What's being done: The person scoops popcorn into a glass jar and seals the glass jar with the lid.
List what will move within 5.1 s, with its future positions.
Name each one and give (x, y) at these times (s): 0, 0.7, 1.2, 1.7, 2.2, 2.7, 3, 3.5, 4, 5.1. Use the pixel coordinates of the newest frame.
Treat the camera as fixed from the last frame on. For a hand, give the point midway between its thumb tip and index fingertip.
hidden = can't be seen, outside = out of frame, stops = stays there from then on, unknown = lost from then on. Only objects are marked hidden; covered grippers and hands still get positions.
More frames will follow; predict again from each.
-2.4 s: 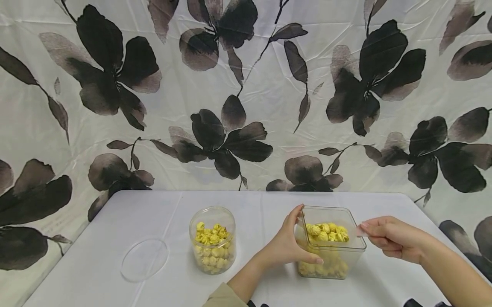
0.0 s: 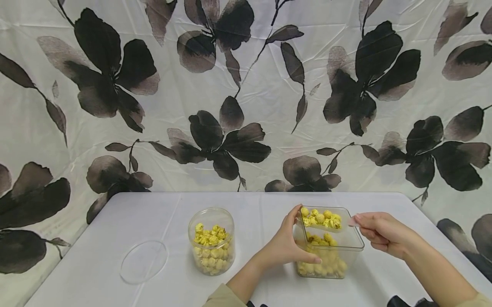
translucent plastic scoop: (326, 222) (331, 228) (333, 235) (331, 230) (333, 228) (328, 222) (327, 221) (332, 226) (338, 226) (337, 215)
right hand: (342, 219) (352, 227) (353, 231) (351, 227) (356, 228) (348, 221) (347, 219) (355, 227) (360, 227) (357, 216)

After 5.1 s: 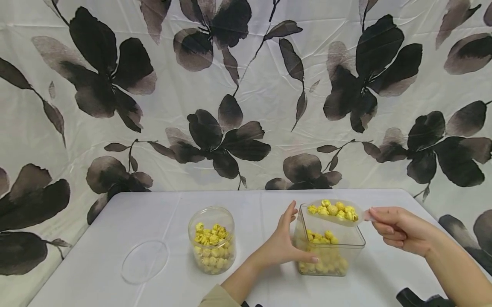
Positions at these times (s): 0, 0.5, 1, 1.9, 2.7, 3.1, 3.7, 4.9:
translucent plastic scoop: (337, 213) (334, 206) (318, 198) (273, 192) (236, 207) (229, 210) (228, 208) (244, 200)
left hand: (297, 224) (291, 219) (261, 209) (193, 219) (198, 228) stops
right hand: (357, 214) (354, 207) (338, 199) (292, 190) (250, 198) (242, 197) (236, 196) (262, 188)

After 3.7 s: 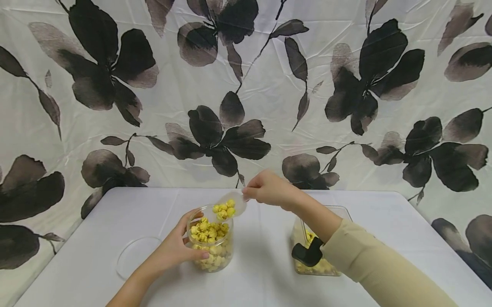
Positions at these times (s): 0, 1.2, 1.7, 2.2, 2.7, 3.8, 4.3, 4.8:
translucent plastic scoop: (228, 206) (245, 199) (259, 188) (277, 184) (299, 181) (339, 183) (345, 188) (343, 204)
left hand: (200, 228) (199, 228) (199, 228) (195, 221) (195, 212) (236, 208) (270, 218) (294, 220)
right hand: (236, 195) (264, 187) (282, 183) (299, 182) (320, 181) (360, 185) (367, 187) (357, 195)

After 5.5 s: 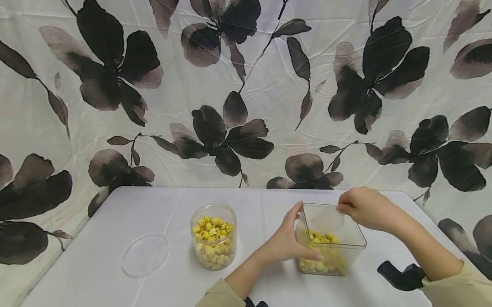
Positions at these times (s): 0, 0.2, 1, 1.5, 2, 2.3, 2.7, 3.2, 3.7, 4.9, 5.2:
translucent plastic scoop: (327, 224) (324, 225) (322, 240) (330, 233) (324, 242) (325, 240) (322, 241) (331, 240) (319, 240) (322, 243) (322, 244)
right hand: (330, 212) (325, 214) (321, 233) (333, 225) (329, 236) (334, 231) (332, 228) (338, 224) (320, 230) (330, 234) (329, 233)

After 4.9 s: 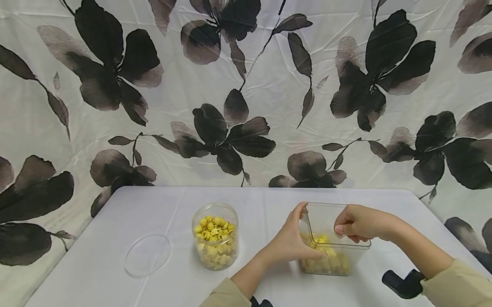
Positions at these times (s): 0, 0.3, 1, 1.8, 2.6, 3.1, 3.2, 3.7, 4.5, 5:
translucent plastic scoop: (325, 243) (325, 243) (333, 237) (332, 229) (334, 226) (336, 225) (336, 224) (333, 222) (340, 219) (342, 212)
right hand: (334, 234) (332, 233) (343, 228) (345, 223) (352, 220) (358, 221) (357, 221) (355, 221) (363, 220) (365, 214)

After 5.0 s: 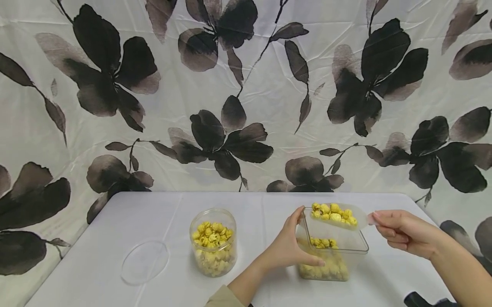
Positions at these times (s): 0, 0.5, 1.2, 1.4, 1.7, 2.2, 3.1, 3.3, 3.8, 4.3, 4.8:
translucent plastic scoop: (339, 217) (341, 213) (338, 208) (336, 205) (332, 202) (322, 193) (303, 186) (295, 184) (261, 194) (235, 218) (233, 208)
left hand: (306, 229) (305, 231) (300, 230) (299, 228) (296, 225) (290, 217) (222, 206) (203, 208) (197, 227) (202, 232) (201, 231)
right hand: (362, 219) (363, 216) (360, 210) (359, 208) (354, 204) (346, 196) (325, 187) (318, 185) (283, 190) (250, 205) (244, 194)

